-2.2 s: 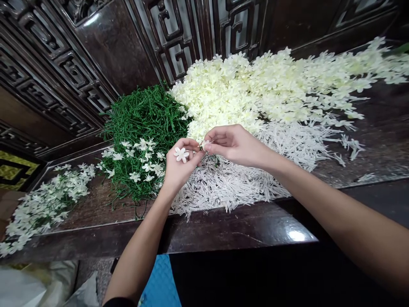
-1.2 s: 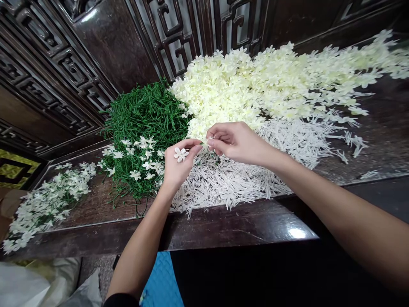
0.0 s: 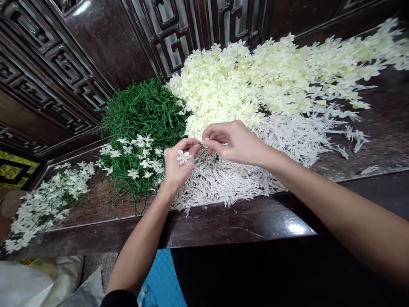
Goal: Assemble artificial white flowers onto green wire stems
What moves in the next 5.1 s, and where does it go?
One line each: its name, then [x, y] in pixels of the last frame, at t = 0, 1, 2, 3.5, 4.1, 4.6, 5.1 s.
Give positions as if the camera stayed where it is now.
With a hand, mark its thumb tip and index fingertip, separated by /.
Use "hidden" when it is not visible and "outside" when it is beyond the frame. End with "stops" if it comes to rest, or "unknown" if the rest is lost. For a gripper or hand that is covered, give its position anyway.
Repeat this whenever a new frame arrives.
green stem sprig with white flowers: [193, 151] [193, 152] [194, 152] [194, 152] [193, 151] [128, 124] [141, 140]
left hand: [199, 146]/[200, 146] [198, 145]/[200, 147] [198, 147]/[201, 148] [199, 145]/[201, 147] [198, 144]/[201, 147] [154, 131]/[124, 119] [177, 151]/[180, 144]
right hand: [203, 145]/[201, 149] [206, 147]/[202, 149] [207, 148]/[201, 150] [205, 146]/[203, 149] [203, 145]/[201, 148] [201, 147]/[199, 149] [212, 150]/[212, 150]

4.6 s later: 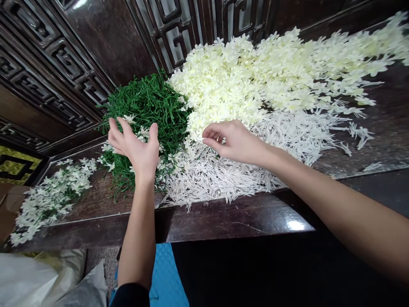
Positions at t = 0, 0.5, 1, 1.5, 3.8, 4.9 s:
green stem sprig with white flowers: [130, 120] [143, 137] stops
green branched wire stem: hidden hidden hidden [179, 137] [188, 154] [188, 152]
left hand: [156, 127]/[126, 115] [178, 147]/[182, 141] [165, 125]/[161, 119] [185, 130]/[182, 127] [207, 146]/[203, 143] [201, 143]/[200, 135]
right hand: [203, 143]/[201, 146] [214, 147]/[214, 147] [216, 142]/[212, 134] [222, 143]/[216, 146] [217, 131]/[208, 133] [213, 153]/[209, 156]

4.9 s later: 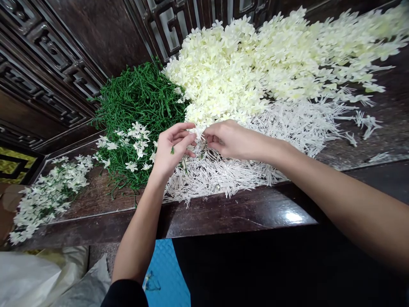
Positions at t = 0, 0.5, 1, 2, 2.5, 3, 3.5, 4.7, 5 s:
green branched wire stem: [185, 146] [192, 145] [198, 143] [197, 135] [198, 135] [206, 140] [205, 139] [199, 140] [198, 141]
small white artificial flower: hidden hidden hidden hidden hidden hidden [208, 144] [203, 129] [202, 130]
left hand: [199, 136]/[198, 128] [202, 145]/[201, 137] [199, 145]/[200, 144] [198, 136]/[190, 134] [198, 137]/[189, 129] [207, 143]/[195, 131] [205, 139]/[200, 137] [204, 136]/[201, 135] [203, 136]/[200, 134]
right hand: [212, 146]/[208, 150] [208, 136]/[204, 138] [210, 132]/[205, 133] [210, 141]/[211, 135] [205, 147]/[210, 144] [210, 164]/[210, 157] [211, 159]/[208, 156] [205, 126]/[204, 123] [204, 121]/[206, 119]

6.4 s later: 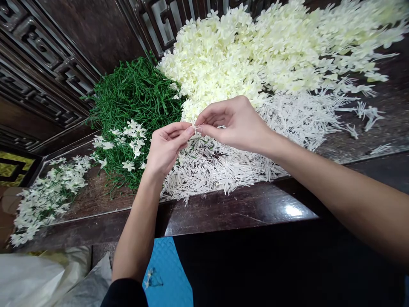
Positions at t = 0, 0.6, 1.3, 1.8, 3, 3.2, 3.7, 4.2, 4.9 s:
green branched wire stem: [192, 137] [193, 138] [191, 140] [190, 137] [196, 129] [195, 130] [187, 129] [194, 131] [196, 131]
small white artificial flower: [195, 129] [195, 130] [194, 128] [194, 125] [203, 122] [201, 123] [202, 121] [201, 123] [201, 124]
left hand: [198, 130]/[193, 128] [200, 133]/[193, 127] [201, 133]/[191, 126] [199, 131]/[190, 123] [198, 130]/[195, 124] [199, 131]/[199, 128] [187, 125]/[188, 129] [192, 128]/[195, 132] [196, 130]/[198, 135]
right hand: [196, 131]/[194, 133] [195, 132]/[195, 134] [188, 136]/[193, 135] [187, 139]/[187, 127] [194, 129]/[199, 130] [193, 129]/[199, 129] [193, 125]/[202, 127] [191, 128]/[200, 130] [193, 130]/[198, 130]

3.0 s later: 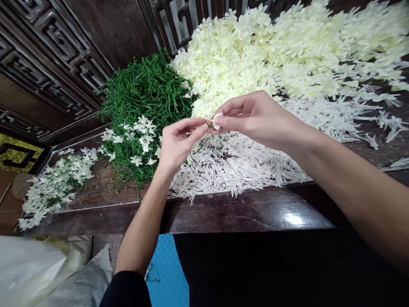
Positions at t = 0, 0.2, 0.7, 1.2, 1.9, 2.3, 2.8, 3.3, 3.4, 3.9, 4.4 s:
green branched wire stem: [207, 128] [206, 129] [198, 128] [204, 130] stops
small white artificial flower: [217, 121] [214, 122] [215, 120] [214, 122] [213, 124] [214, 124] [213, 127] stops
left hand: [209, 129]/[207, 122] [210, 131]/[210, 127] [198, 124]/[199, 127] [202, 127]/[205, 131] [207, 129]/[209, 134] [207, 130]/[210, 136] [207, 131]/[213, 137] [207, 133]/[212, 138] [206, 132]/[211, 136] [204, 131]/[211, 130] [200, 133]/[213, 130]
right hand: [207, 127]/[212, 129] [206, 128]/[211, 128] [206, 123]/[214, 127] [204, 127]/[212, 129] [205, 129]/[210, 129] [207, 131]/[210, 134] [214, 130]/[209, 137] [212, 132]/[208, 137] [211, 131]/[208, 136] [212, 129]/[209, 135] [203, 134]/[212, 137]

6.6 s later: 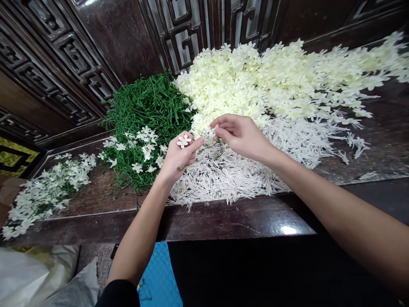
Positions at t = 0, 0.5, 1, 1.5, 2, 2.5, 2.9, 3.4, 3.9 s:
green branched wire stem: [184, 153] [195, 147] [196, 147] [197, 146] stops
small white artificial flower: [184, 142] [186, 143] [187, 142] [188, 143] [191, 146] stops
small white artificial flower: [212, 132] [209, 136] [208, 138] [206, 139] [208, 143] [209, 142] [207, 141] stops
left hand: [208, 138]/[191, 145] [210, 142]/[205, 141] [203, 139]/[202, 140] [204, 141]/[203, 140] [212, 146]/[207, 143] [210, 144]/[207, 142] [208, 142]/[206, 141] [206, 142]/[207, 140] [208, 145]/[208, 140]
right hand: [213, 132]/[208, 130] [206, 142]/[208, 133] [219, 147]/[217, 151] [212, 140]/[207, 141] [210, 143]/[206, 146] [207, 141]/[206, 139] [208, 142]/[206, 146] stops

